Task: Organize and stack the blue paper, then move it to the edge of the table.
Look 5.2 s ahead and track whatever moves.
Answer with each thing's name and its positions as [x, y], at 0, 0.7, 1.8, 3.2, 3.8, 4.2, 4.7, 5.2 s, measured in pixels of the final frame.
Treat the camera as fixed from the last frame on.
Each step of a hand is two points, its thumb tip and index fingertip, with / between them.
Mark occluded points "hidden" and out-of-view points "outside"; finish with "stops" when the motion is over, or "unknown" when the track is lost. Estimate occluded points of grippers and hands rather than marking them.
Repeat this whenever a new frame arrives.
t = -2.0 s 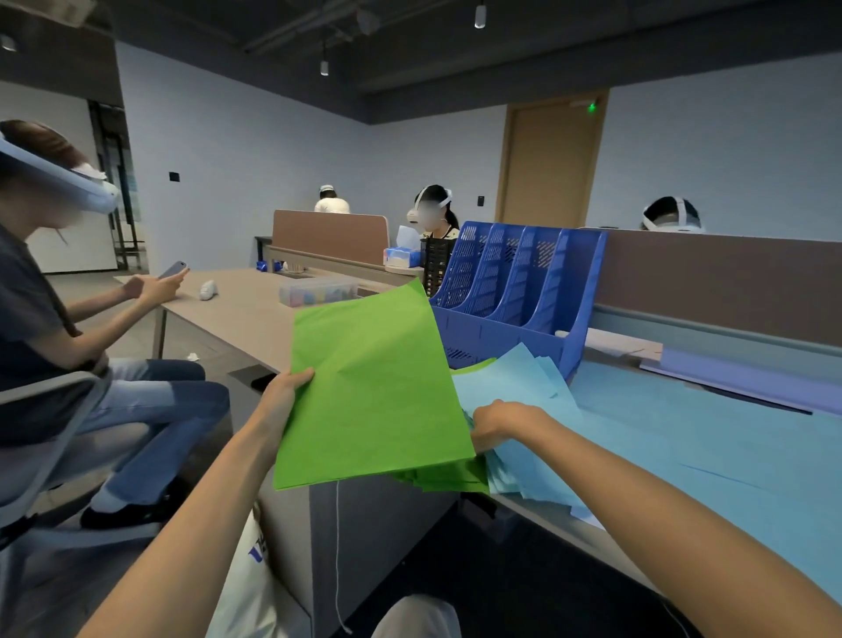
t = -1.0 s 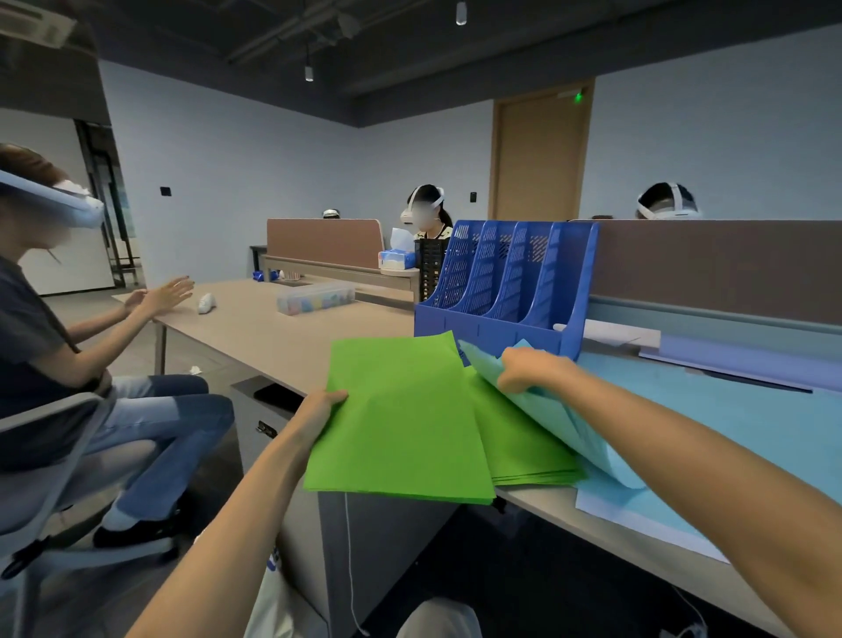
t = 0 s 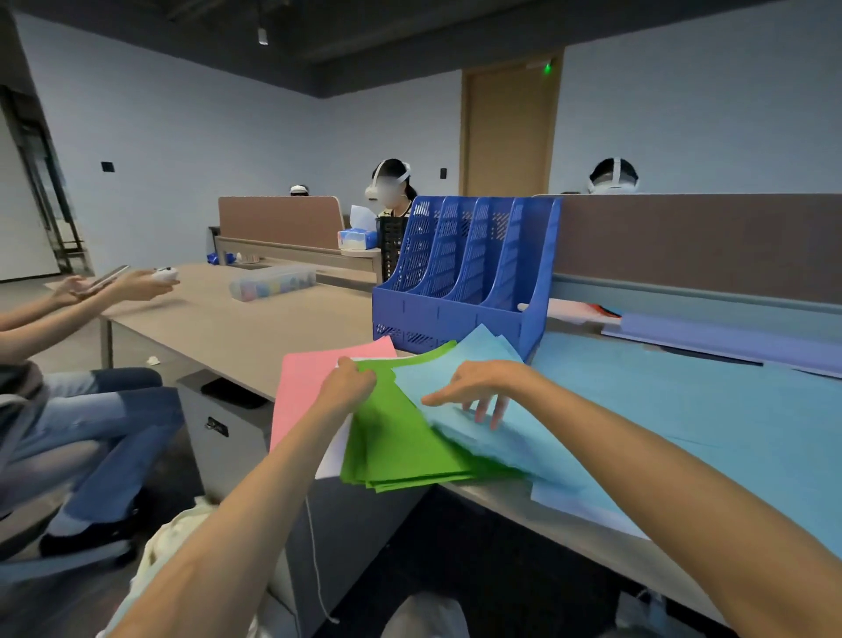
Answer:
green paper stack: [401, 434] [369, 410] stops
blue paper stack: [507, 418] [451, 408] stops
blue paper stack: [684, 428] [684, 428] [739, 439] [667, 377] [674, 369] [713, 356] [710, 272] [736, 393]
left hand: [365, 376]/[349, 366] [588, 377]/[599, 379] [589, 378]/[564, 364] [575, 361]/[557, 356] [595, 366]/[571, 356] [649, 333]/[643, 343] [602, 264]/[603, 273] [644, 379]/[631, 376]
right hand: [424, 399]/[454, 399] [695, 399]/[687, 404] [648, 433]/[658, 402] [614, 379]/[617, 366] [632, 391]/[657, 371] [678, 416]/[704, 389] [710, 314]/[684, 334] [743, 394]/[768, 397]

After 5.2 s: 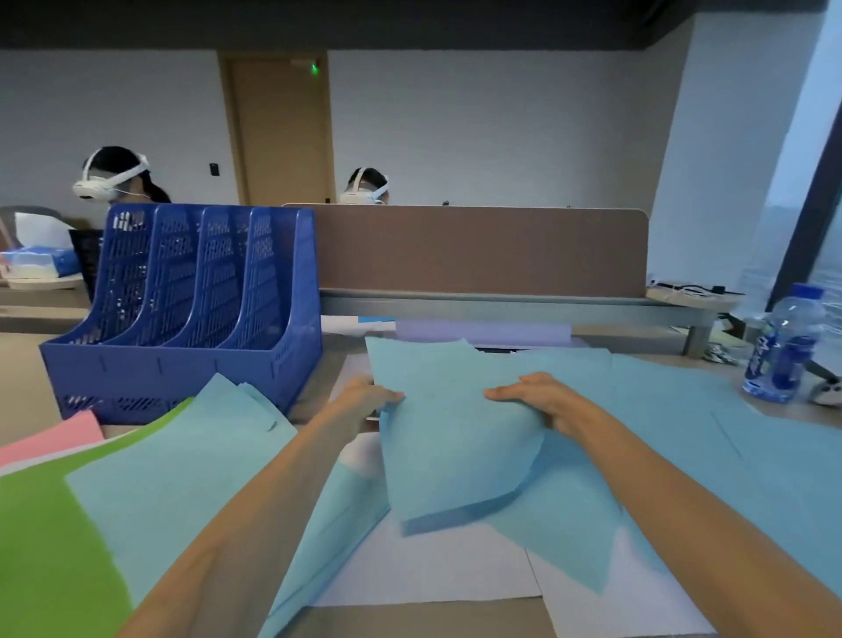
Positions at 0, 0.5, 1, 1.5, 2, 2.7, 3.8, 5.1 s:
blue paper stack: [454, 431] [515, 433] [520, 425] [545, 435] [555, 463] [525, 402] [480, 441] [488, 420]
left hand: [407, 398]/[397, 395] [452, 376]/[449, 398] [459, 384]/[458, 382] [475, 386]/[473, 386] [496, 420]/[482, 414] [478, 372]/[476, 367] [428, 415]/[417, 404] [456, 388]/[446, 362]
right hand: [482, 396]/[501, 390] [549, 400]/[558, 402] [553, 393]/[560, 389] [599, 400]/[600, 405] [629, 456]/[637, 459] [580, 378]/[590, 393] [594, 420]/[608, 422] [505, 380]/[538, 374]

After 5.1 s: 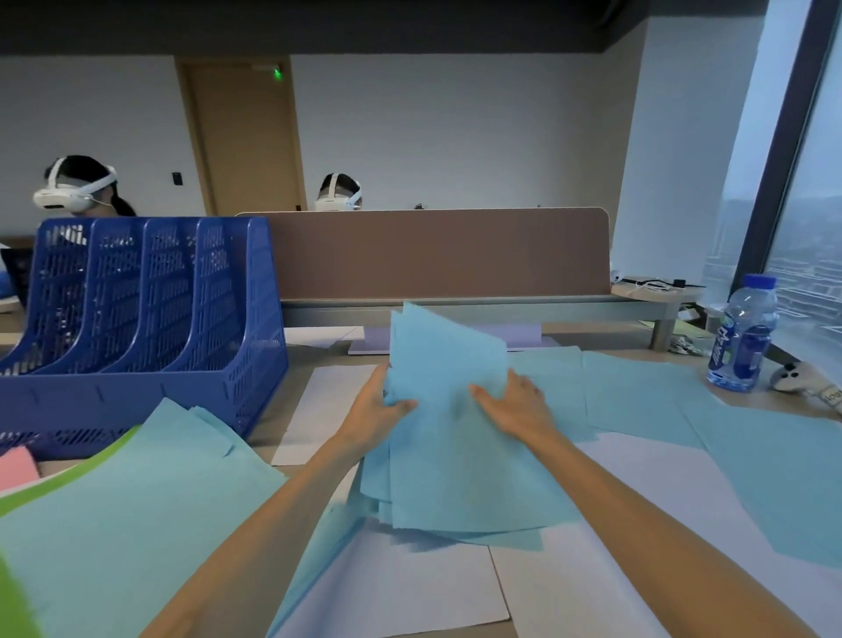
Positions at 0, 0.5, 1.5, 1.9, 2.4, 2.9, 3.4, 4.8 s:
blue paper stack: [454, 428] [416, 311] [407, 349] [256, 428] [236, 491] [228, 496] [230, 523] [230, 523]
blue paper stack: [704, 421] [704, 421] [704, 421] [704, 421] [704, 421] [704, 421] [704, 421] [573, 386]
left hand: [418, 398]/[407, 371] [327, 299]/[328, 325] [333, 352]/[331, 356] [70, 463]/[70, 460] [9, 563]/outside outside [247, 440]/[253, 440] [493, 397]/[466, 379]
right hand: [470, 386]/[504, 377] [456, 309]/[474, 299] [444, 360]/[440, 344] [273, 396]/[277, 379] [232, 459]/[246, 437] [227, 471]/[239, 463] [353, 415]/[358, 396] [605, 396]/[627, 397]

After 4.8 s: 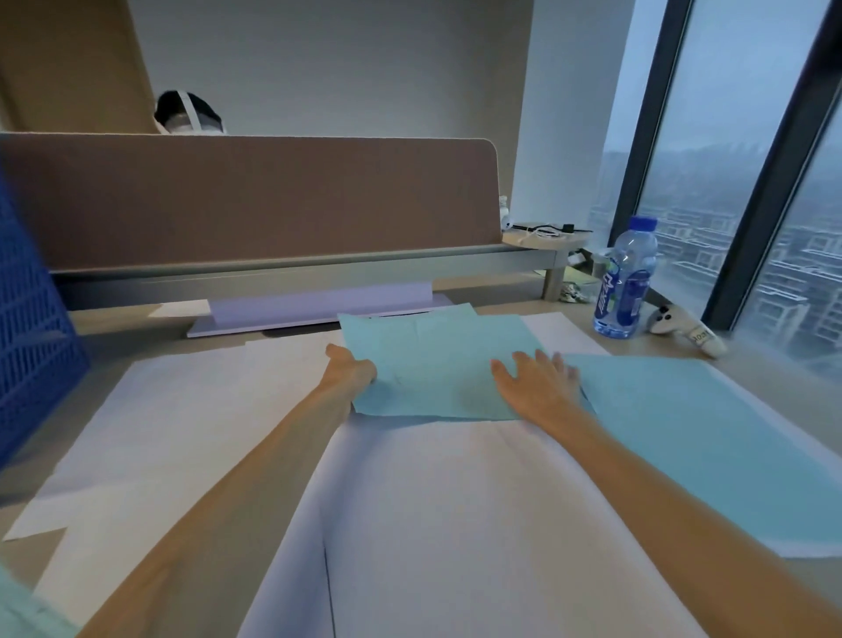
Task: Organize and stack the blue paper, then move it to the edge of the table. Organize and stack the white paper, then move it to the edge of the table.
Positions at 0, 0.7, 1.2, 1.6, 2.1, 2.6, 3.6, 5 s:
blue paper stack: [447, 368] [477, 372] [473, 389] [459, 410] [440, 372] [293, 319] outside outside
left hand: [370, 377]/[340, 357] [428, 383]/[391, 364] [411, 413]/[396, 384] [408, 387]/[395, 382] [395, 354]/[382, 326] [207, 279]/[198, 260] outside outside
right hand: [495, 363]/[519, 359] [548, 378]/[562, 373] [511, 352]/[518, 350] [475, 391]/[487, 373] [474, 341]/[518, 333] [367, 271]/[387, 254] [95, 367]/[94, 353] [97, 469]/[124, 411]

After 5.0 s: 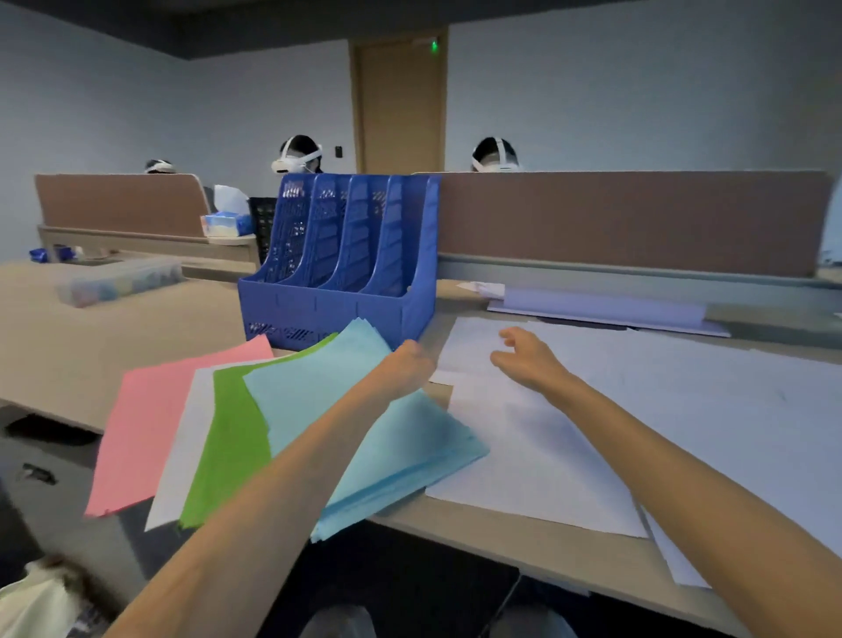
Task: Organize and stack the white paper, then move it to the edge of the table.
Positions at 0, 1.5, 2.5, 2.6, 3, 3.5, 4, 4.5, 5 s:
white paper stack: [533, 441] [542, 379] [541, 281] [560, 255] [597, 297] [615, 319] [772, 442] [838, 474] outside
left hand: [424, 364]/[429, 367] [498, 334]/[471, 329] [499, 249]/[490, 232] [504, 224]/[496, 211] [555, 277]/[535, 271] [570, 336]/[575, 307] [698, 398]/[673, 399] [717, 400]/[685, 393] [806, 435]/[773, 418]
right hand: [496, 354]/[502, 331] [566, 347]/[592, 335] [582, 250]/[598, 246] [602, 225]/[623, 215] [631, 295]/[660, 281] [675, 341]/[680, 321] outside outside outside

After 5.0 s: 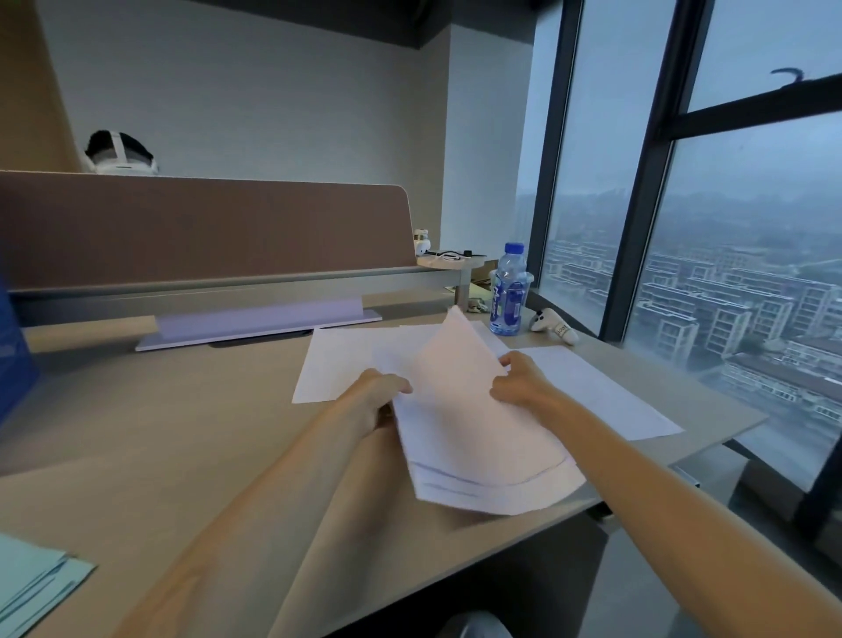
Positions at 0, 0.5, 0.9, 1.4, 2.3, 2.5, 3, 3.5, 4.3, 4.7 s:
white paper stack: [474, 421] [563, 413] [539, 413] [520, 420] [466, 415] [431, 408] [403, 428] [351, 325] [315, 331] [301, 316]
left hand: [408, 393]/[393, 386] [507, 372]/[496, 368] [488, 372]/[465, 369] [437, 382]/[436, 377] [382, 385]/[375, 380] [330, 367]/[314, 362] [354, 373]/[350, 373] [303, 261]/[292, 238] [251, 286]/[245, 289] [227, 266]/[196, 237]
right hand: [495, 385]/[493, 366] [579, 388]/[589, 386] [563, 393]/[576, 387] [547, 389]/[566, 383] [489, 379]/[517, 372] [461, 375]/[494, 359] [422, 366]/[443, 367] [388, 273]/[391, 272] [346, 294]/[360, 294] [346, 291]/[359, 279]

